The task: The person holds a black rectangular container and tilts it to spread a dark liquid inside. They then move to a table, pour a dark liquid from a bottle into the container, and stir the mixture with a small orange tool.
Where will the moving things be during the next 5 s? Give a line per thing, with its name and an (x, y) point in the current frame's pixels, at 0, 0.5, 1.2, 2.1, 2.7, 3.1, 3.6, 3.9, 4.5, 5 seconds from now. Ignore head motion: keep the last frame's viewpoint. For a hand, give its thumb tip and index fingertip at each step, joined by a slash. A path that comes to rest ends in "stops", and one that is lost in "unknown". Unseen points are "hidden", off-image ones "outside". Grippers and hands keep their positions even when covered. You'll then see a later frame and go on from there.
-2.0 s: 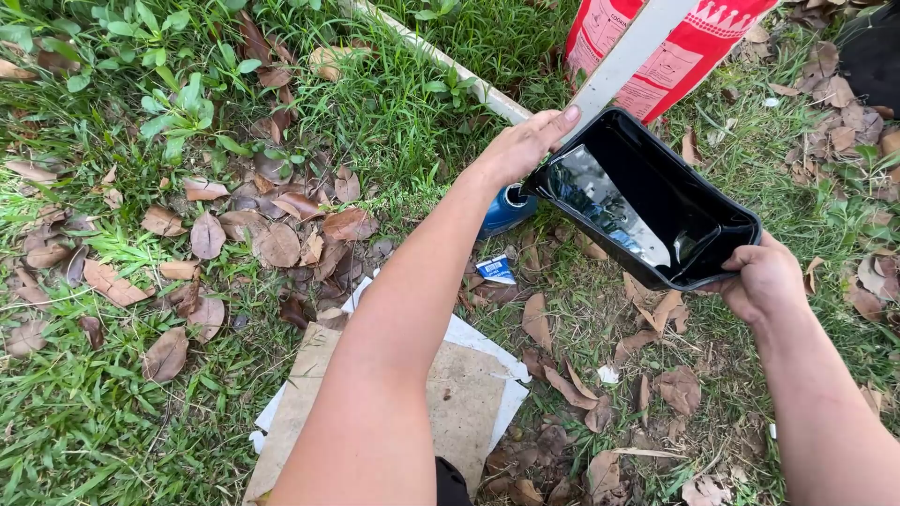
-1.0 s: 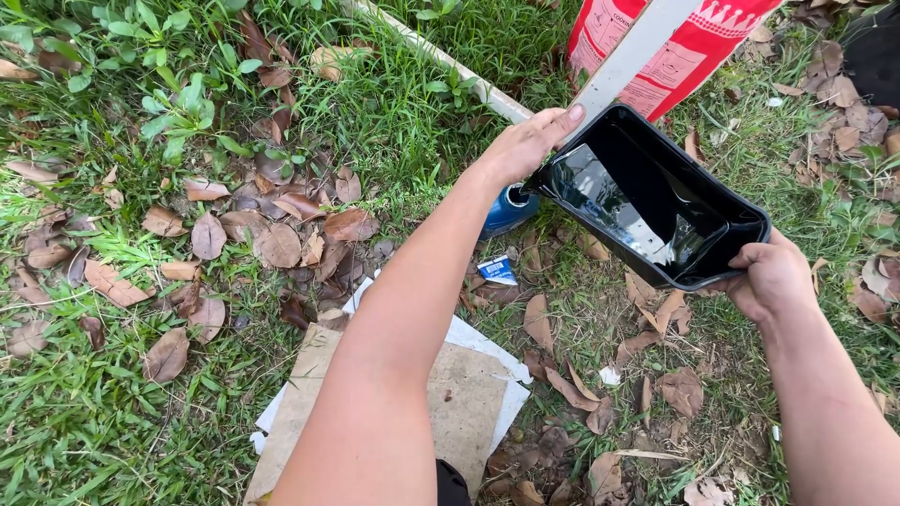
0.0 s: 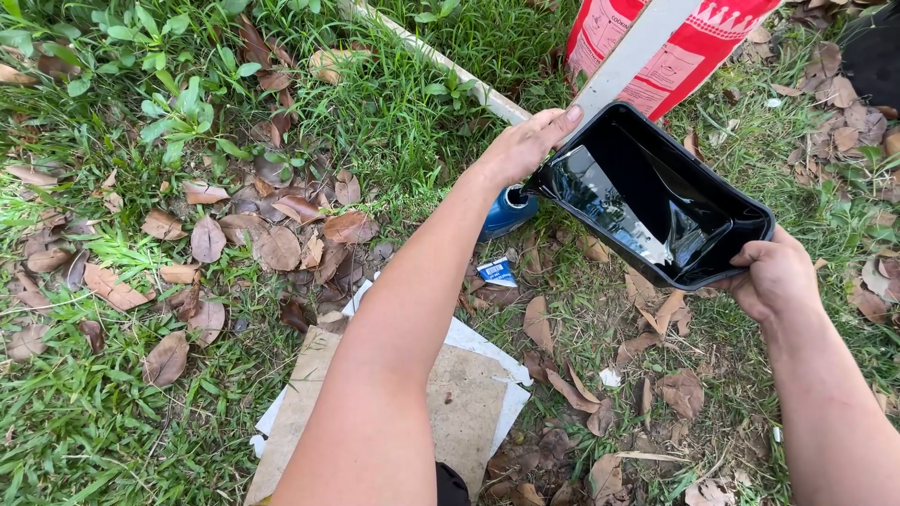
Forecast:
right hand: (736, 266)/(730, 221) (738, 264)/(735, 226) (742, 261)/(740, 224) (742, 259)/(744, 225) (744, 255)/(740, 220) (745, 253)/(744, 223) (745, 250)/(743, 216) (748, 249)/(744, 214) (748, 247)/(753, 213) (748, 247)/(751, 207)

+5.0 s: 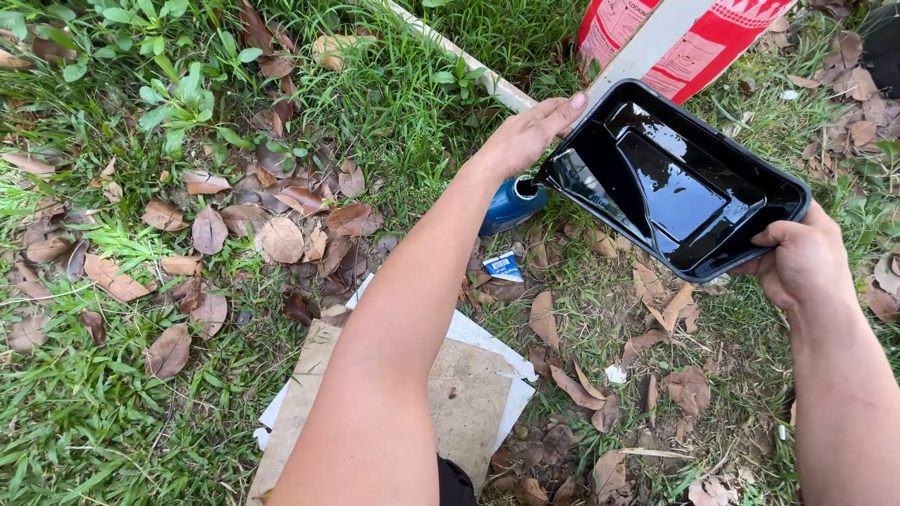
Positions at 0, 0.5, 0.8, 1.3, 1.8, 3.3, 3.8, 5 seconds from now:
left hand: (578, 95)/(569, 98) (578, 93)/(572, 97) (577, 93)/(574, 100) (576, 93)/(572, 102) (572, 94)/(562, 103) (562, 96)/(557, 115) (561, 99)/(555, 116) (552, 104)/(548, 113)
right hand: (762, 244)/(767, 202) (764, 238)/(769, 198) (765, 240)/(768, 193) (764, 237)/(767, 188) (759, 235)/(764, 181) (752, 229)/(767, 167) (748, 224)/(767, 160) (742, 217)/(775, 140)

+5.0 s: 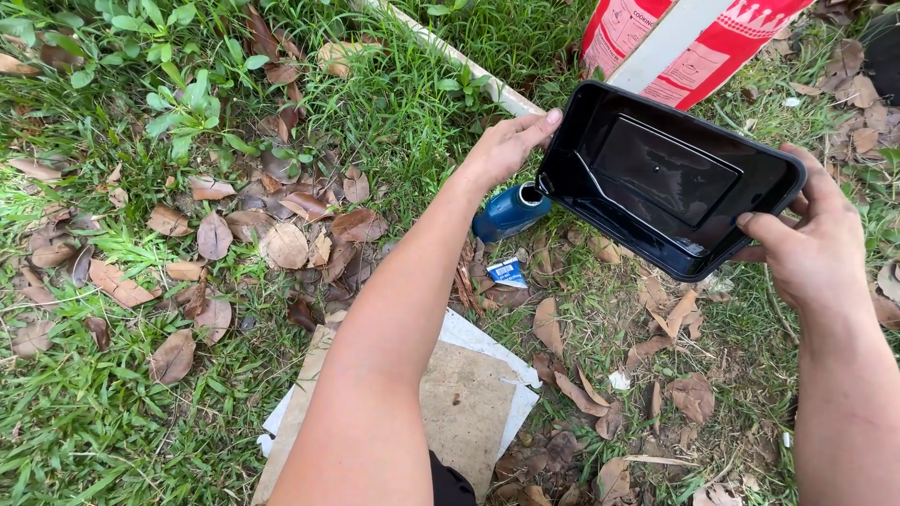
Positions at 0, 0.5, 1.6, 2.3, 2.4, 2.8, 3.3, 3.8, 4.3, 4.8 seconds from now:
black rectangular plastic container: (667, 179) (665, 177) (650, 174) (638, 175) (634, 175) (629, 176) (618, 177) (614, 173) (610, 171) (607, 170)
left hand: (558, 110)/(553, 119) (548, 132)/(553, 123) (534, 142)/(537, 139) (523, 152)/(526, 148) (522, 152)/(524, 147) (516, 154)/(519, 149) (511, 159)/(513, 153) (504, 161)/(505, 154) stops
right hand: (747, 222)/(780, 147) (744, 218)/(786, 143) (726, 225)/(774, 134) (717, 227)/(761, 137) (715, 227)/(757, 137) (708, 231)/(750, 137) (699, 233)/(748, 133) (693, 233)/(755, 134) (686, 235)/(745, 142) (686, 239)/(742, 140)

